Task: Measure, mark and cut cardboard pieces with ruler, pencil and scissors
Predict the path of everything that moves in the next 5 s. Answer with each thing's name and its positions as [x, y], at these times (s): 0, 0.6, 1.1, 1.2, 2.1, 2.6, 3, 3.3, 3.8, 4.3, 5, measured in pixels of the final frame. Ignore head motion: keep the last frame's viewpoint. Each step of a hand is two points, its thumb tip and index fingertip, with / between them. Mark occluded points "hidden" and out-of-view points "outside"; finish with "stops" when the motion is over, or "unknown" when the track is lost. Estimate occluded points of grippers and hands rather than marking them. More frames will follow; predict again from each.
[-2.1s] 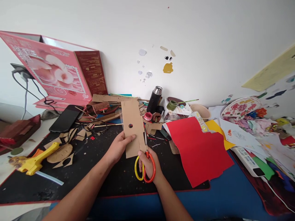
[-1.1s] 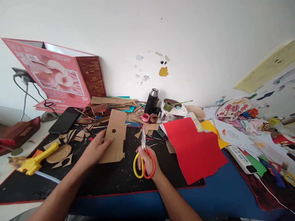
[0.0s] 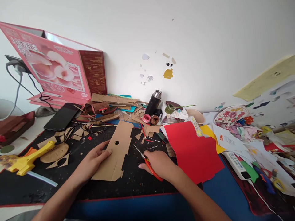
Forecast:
cardboard strip with a round hole: [116, 151] [118, 152] [119, 153] [119, 153] [107, 144] [108, 143] [110, 142] [123, 143] [129, 138] [135, 130] [138, 138]
scissors with red and yellow handles: [147, 163] [147, 166] [145, 168] [145, 168] [146, 172] stops
clear plastic ruler: [121, 117] [121, 117] [121, 117] [121, 117] [121, 117] [122, 117] [134, 128] [133, 152] [145, 147] [150, 129] [154, 132]
left hand: [115, 148]/[114, 140] [116, 150]/[116, 142] [118, 152]/[117, 143] [118, 152]/[117, 143] [104, 144]/[103, 139] [105, 143]/[105, 140] [108, 144]/[109, 139] [118, 147]/[120, 140] [130, 134]/[128, 134] [134, 130]/[134, 128] [135, 135]/[137, 133]
right hand: [140, 166]/[146, 162] [138, 178]/[146, 162] [137, 174]/[143, 159] [138, 175]/[143, 159] [128, 135]/[132, 137] [125, 122]/[128, 130] [142, 140]/[143, 147] [145, 158]/[150, 163] [151, 152]/[155, 157] [154, 127]/[150, 135] [152, 131]/[149, 142]

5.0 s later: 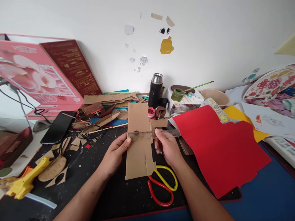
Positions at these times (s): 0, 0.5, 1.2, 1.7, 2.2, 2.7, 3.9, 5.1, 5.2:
clear plastic ruler: [153, 134] [151, 135] [149, 135] [148, 135] [150, 137] [152, 138] [153, 140] [149, 140] [149, 140]
right hand: [155, 128]/[156, 142] [154, 130]/[154, 143] [153, 130]/[153, 142] [153, 130]/[153, 146] [153, 130]/[154, 145] [154, 130]/[154, 146] [147, 136]/[149, 147] [145, 137]/[149, 148] [145, 137]/[149, 148]

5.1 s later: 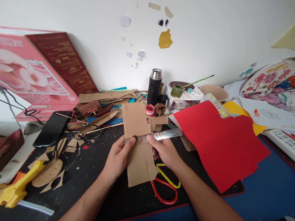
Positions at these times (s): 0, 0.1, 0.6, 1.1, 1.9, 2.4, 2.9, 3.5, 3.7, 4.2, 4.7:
left hand: [137, 138]/[139, 136] [137, 137]/[139, 136] [137, 137]/[140, 135] [140, 143]/[140, 136] [139, 141]/[139, 137] [139, 141]/[140, 136] [139, 141]/[139, 136] [139, 141]/[140, 136] [139, 141]/[140, 136] [139, 141]/[141, 135] [134, 136]/[139, 132]

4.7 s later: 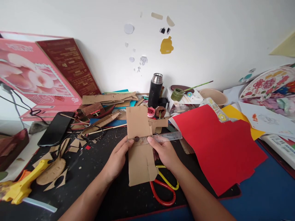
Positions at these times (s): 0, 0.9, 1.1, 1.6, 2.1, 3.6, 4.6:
left hand: [135, 138]/[139, 134] [136, 138]/[140, 135] [137, 138]/[142, 139] [138, 140]/[139, 134] [139, 139]/[140, 137] [137, 138]/[137, 140] [138, 139]/[140, 136]
right hand: [147, 136]/[149, 147] [149, 137]/[150, 148] [149, 136]/[149, 145] [149, 135]/[148, 143] [150, 134]/[149, 144] [150, 134]/[151, 144] [150, 135]/[146, 141]

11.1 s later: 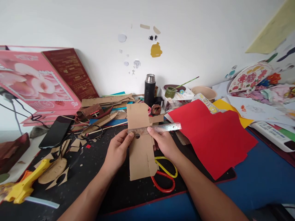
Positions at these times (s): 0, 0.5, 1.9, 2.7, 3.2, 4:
cardboard strip with a round hole: [140, 141] [132, 135] [122, 133] [126, 135] [128, 136] [132, 136]
clear plastic ruler: [154, 130] [142, 122] [131, 114] [134, 117] [138, 118] [142, 123]
thin red pencil: hidden hidden [145, 125] [153, 128] [158, 130] [168, 143]
left hand: [136, 133]/[139, 130] [126, 127]/[129, 126] [116, 125]/[116, 124] [119, 125]/[121, 125] [121, 127]/[122, 126] [125, 128]/[129, 127]
right hand: [147, 127]/[146, 136] [149, 126]/[147, 136] [141, 142]/[145, 141] [149, 130]/[151, 131] [165, 131]/[164, 133] [155, 142]/[160, 151]

